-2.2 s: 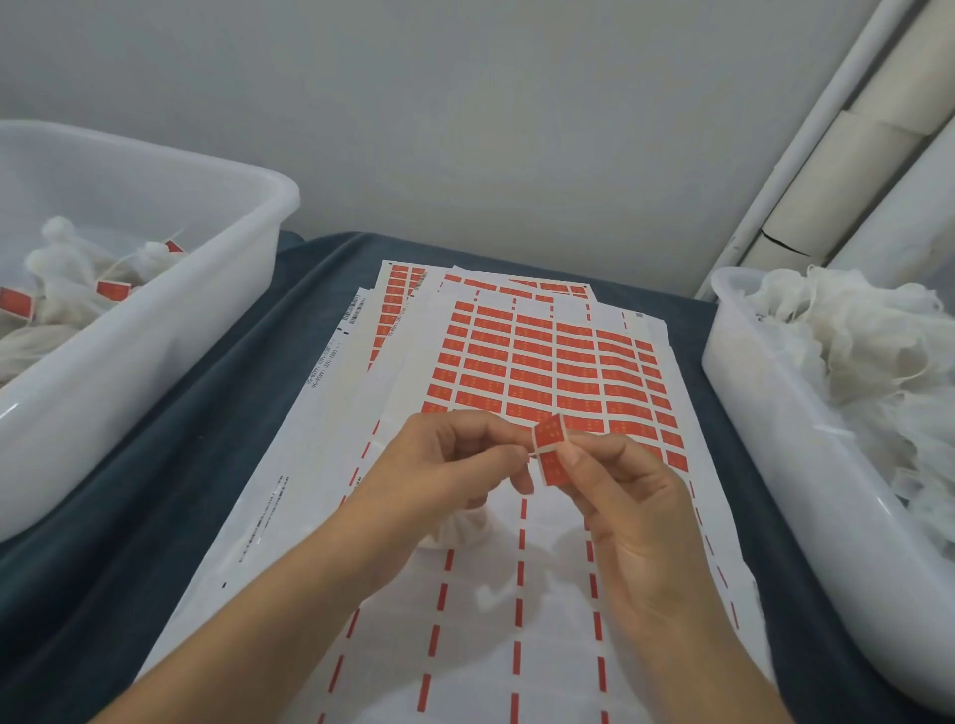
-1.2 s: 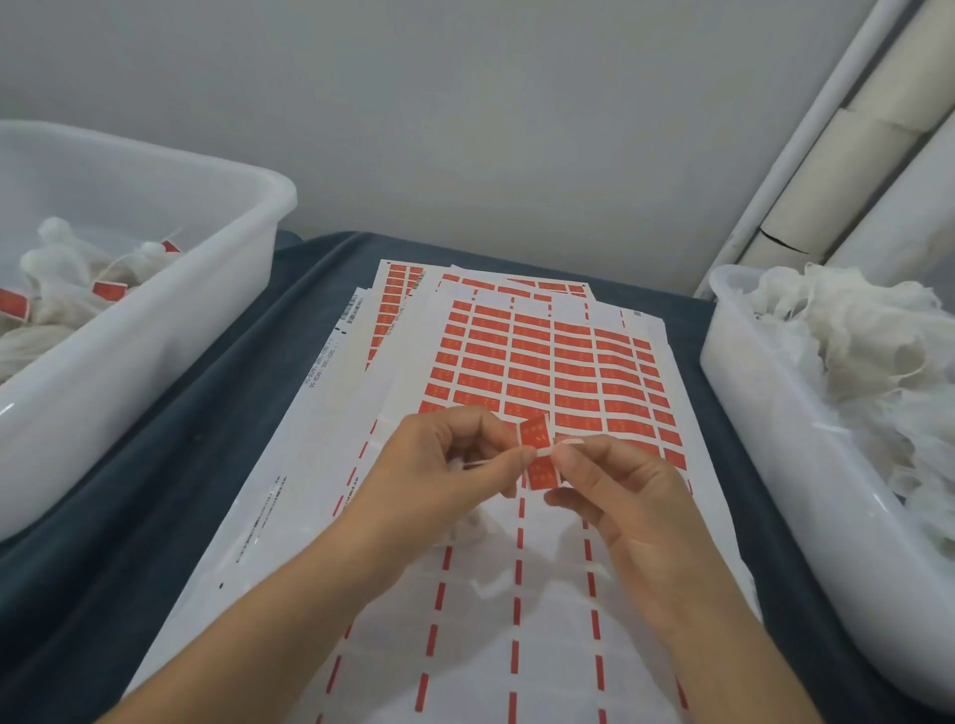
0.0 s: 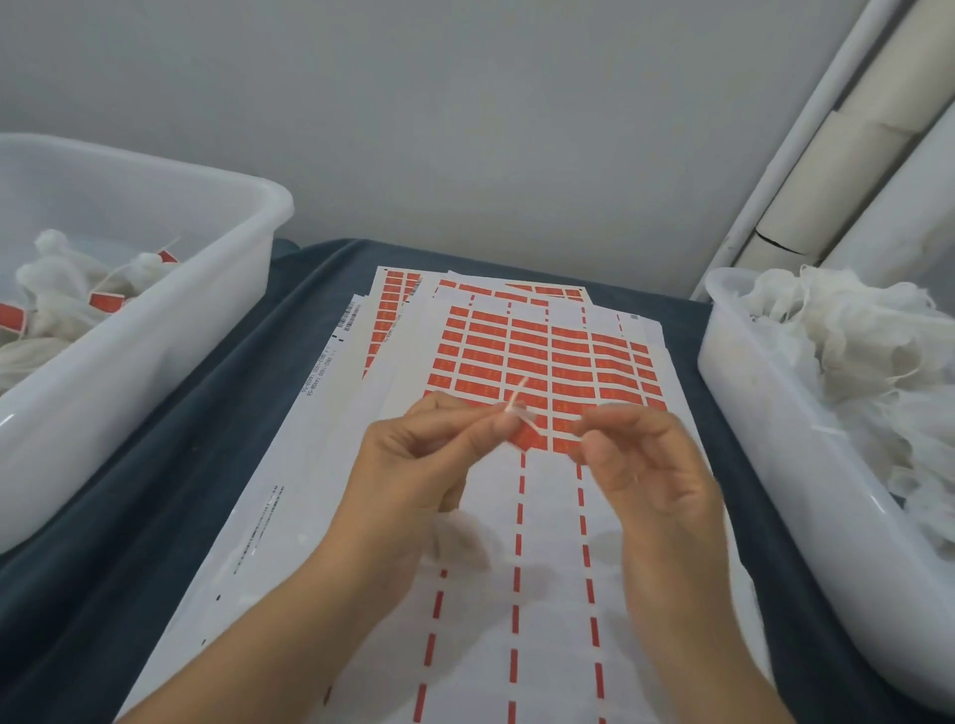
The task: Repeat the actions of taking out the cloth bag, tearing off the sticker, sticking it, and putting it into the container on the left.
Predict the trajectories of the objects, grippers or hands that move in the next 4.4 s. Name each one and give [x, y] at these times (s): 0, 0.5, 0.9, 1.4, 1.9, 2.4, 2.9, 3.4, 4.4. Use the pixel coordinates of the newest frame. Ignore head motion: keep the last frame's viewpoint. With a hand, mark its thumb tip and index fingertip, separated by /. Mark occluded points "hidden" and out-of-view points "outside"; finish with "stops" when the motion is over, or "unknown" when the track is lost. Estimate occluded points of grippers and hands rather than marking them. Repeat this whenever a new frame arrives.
white drawstring cloth bag: [460, 540] [472, 558] [474, 560] hidden hidden hidden outside stops
red sticker label: [524, 430] [545, 448] [543, 451] [489, 428] hidden hidden hidden hidden hidden
sheet of red stickers: [519, 503] [519, 503] [519, 503] [519, 503] [519, 503] [519, 503] [519, 503] [505, 505] [455, 511]
left hand: [523, 428]/[539, 416] [534, 444]/[555, 430] [534, 444]/[557, 439] [479, 408]/[503, 415] unknown
right hand: [584, 434]/[589, 414] [566, 464]/[547, 425] [567, 467]/[544, 453] [534, 449]/[597, 386] unknown

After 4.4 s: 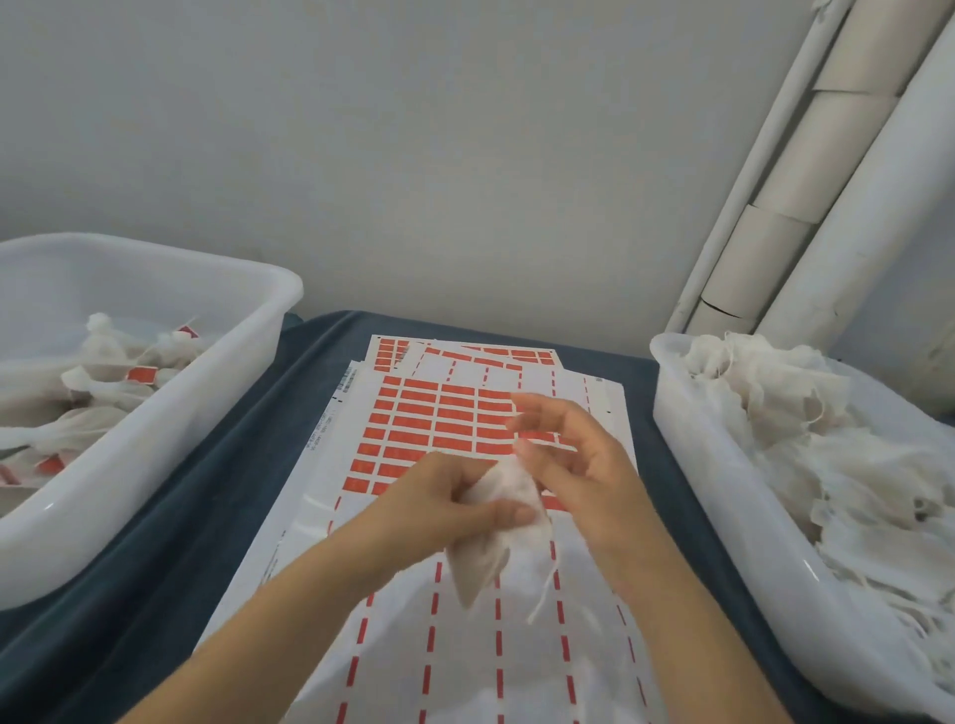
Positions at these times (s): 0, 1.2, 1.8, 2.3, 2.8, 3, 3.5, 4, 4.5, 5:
white drawstring cloth bag: [494, 530] [497, 527] [503, 524] [508, 545] [502, 532] [510, 537] [531, 571] [508, 541] [504, 552] [427, 529]
left hand: [543, 497]/[520, 493] [503, 477]/[549, 554] [491, 515]/[476, 559] [527, 546]/[534, 550] [508, 520]/[508, 523] [503, 510]/[497, 499] [495, 497]/[490, 477] [492, 500]/[502, 515] [419, 444]/[439, 458] [468, 425]/[477, 415]
right hand: [512, 433]/[509, 398] [566, 488]/[542, 493] [516, 490]/[508, 487] [503, 503]/[508, 475] [499, 528]/[488, 507] [508, 521]/[497, 507] [504, 519]/[497, 491] [509, 509]/[488, 499] [497, 516]/[495, 464] [597, 491]/[611, 471]

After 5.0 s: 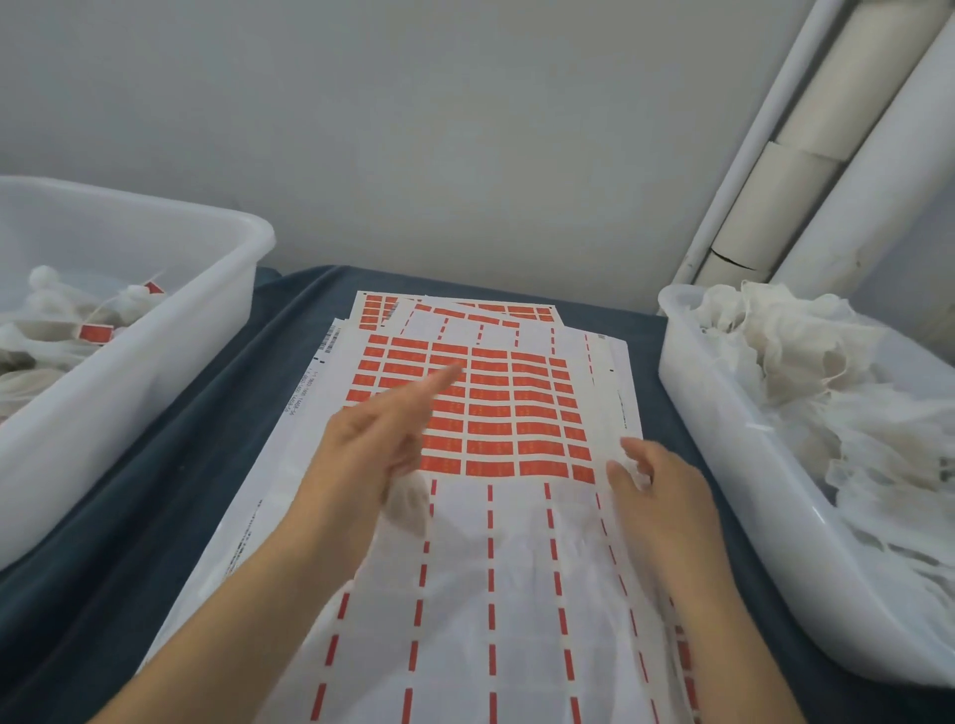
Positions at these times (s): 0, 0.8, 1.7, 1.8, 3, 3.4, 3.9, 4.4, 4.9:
white drawstring cloth bag: [407, 503] [449, 482] [438, 469] [435, 466] hidden [377, 496] hidden hidden hidden
red sticker label: [573, 472] [573, 472] [561, 436] [562, 436] [544, 466] [580, 437] [560, 384] [579, 369] [593, 362]
sheet of red stickers: [440, 519] [436, 511] [437, 504] [436, 504] [422, 510] stops
left hand: [452, 385]/[465, 374] [588, 474]/[565, 419] [562, 452]/[563, 419] [569, 448]/[568, 418] [534, 456]/[533, 444] [553, 507]/[538, 487] [559, 522]/[537, 495] [564, 537]/[550, 491] [568, 544]/[543, 542]
right hand: [599, 455]/[614, 434] [588, 466]/[609, 446] [582, 450]/[576, 432] [582, 449]/[576, 431] [576, 435]/[552, 468] [581, 434]/[568, 429] [541, 475]/[552, 409] [543, 477]/[565, 397] [540, 475]/[572, 389]

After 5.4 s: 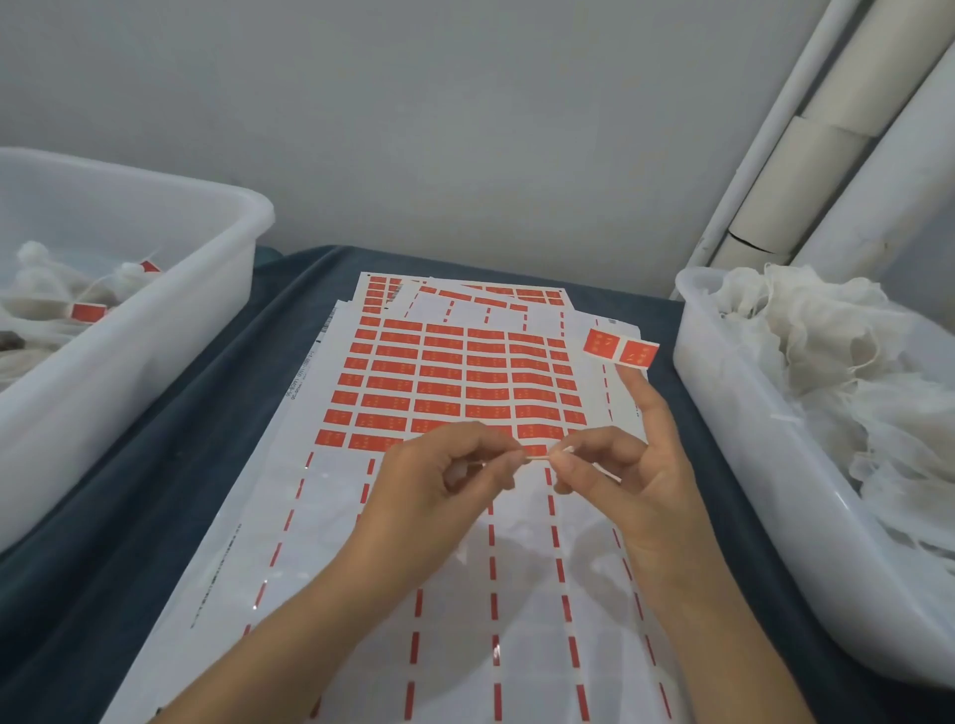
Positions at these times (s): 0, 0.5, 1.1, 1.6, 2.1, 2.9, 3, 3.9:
red sticker label: [619, 349] [530, 475] [530, 479] [518, 452] [526, 459] [527, 460] [532, 467] [530, 446]
left hand: [530, 458]/[539, 458] [521, 459]/[521, 475] [531, 465]/[529, 478] [517, 441]/[511, 471] [520, 451]/[516, 470] [535, 473]/[537, 432] [528, 477]/[534, 435] [518, 448]/[535, 434]
right hand: [554, 457]/[591, 379] [541, 474]/[532, 466] [535, 480]/[534, 472] [602, 415]/[598, 378] [553, 457]/[543, 446] [555, 456]/[537, 456] [548, 458]/[542, 455] [545, 461]/[540, 438]

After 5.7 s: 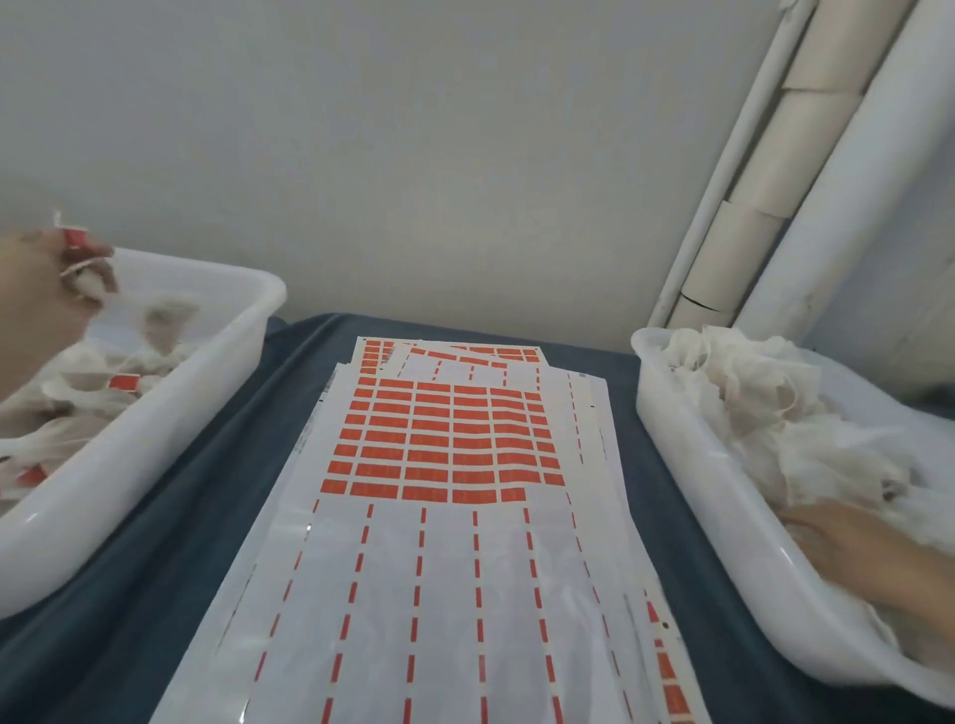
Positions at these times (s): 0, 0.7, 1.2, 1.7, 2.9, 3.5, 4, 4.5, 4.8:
white drawstring cloth bag: hidden hidden hidden hidden [506, 544] [501, 570] [511, 539] [439, 439] [494, 498]

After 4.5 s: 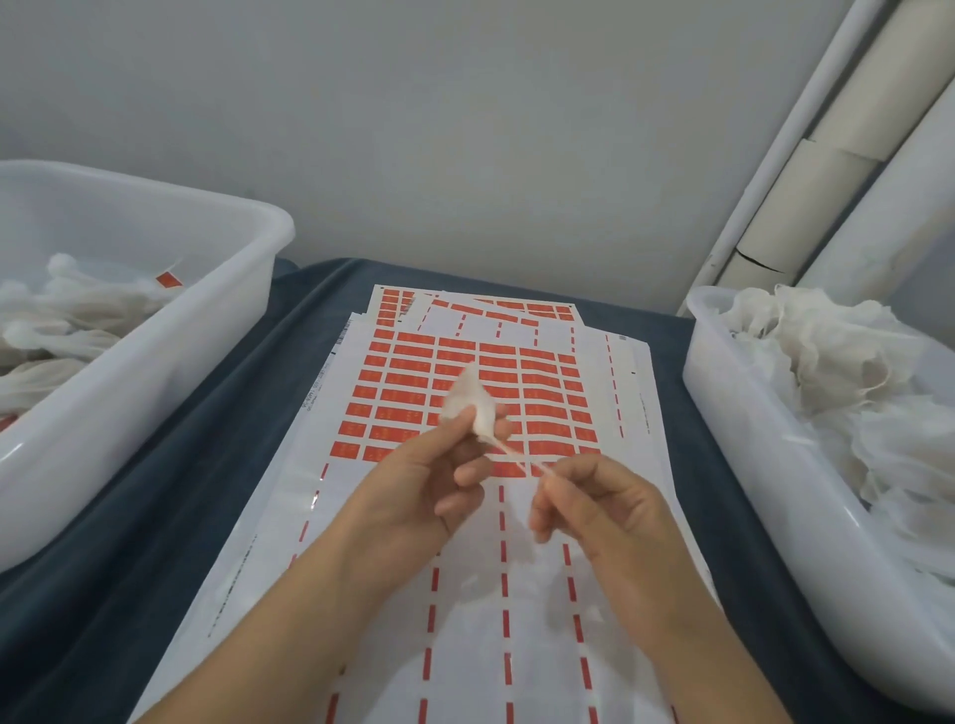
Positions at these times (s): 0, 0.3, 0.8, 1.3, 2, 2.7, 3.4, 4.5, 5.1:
white drawstring cloth bag: [469, 406] [531, 479] [551, 504] [549, 510] [555, 522] [560, 507] [550, 521] [401, 513] hidden
sheet of red stickers: [440, 511] [440, 511] [440, 511] [440, 511] [440, 511] [440, 511] [440, 511] [447, 507] [458, 491]
left hand: [482, 411]/[502, 410] [524, 470]/[528, 516] [573, 509]/[574, 507] [564, 505]/[565, 488] [532, 459]/[532, 443] [577, 492]/[570, 517] [452, 391]/[474, 409] [559, 494]/[545, 428] [540, 471]/[534, 439]
right hand: [536, 483]/[531, 488] [547, 456]/[544, 444] [568, 466]/[555, 452] [556, 481]/[536, 465] [553, 480]/[531, 461] [556, 473]/[540, 474] [543, 480]/[533, 429] [563, 482]/[566, 457] [567, 480]/[558, 449]

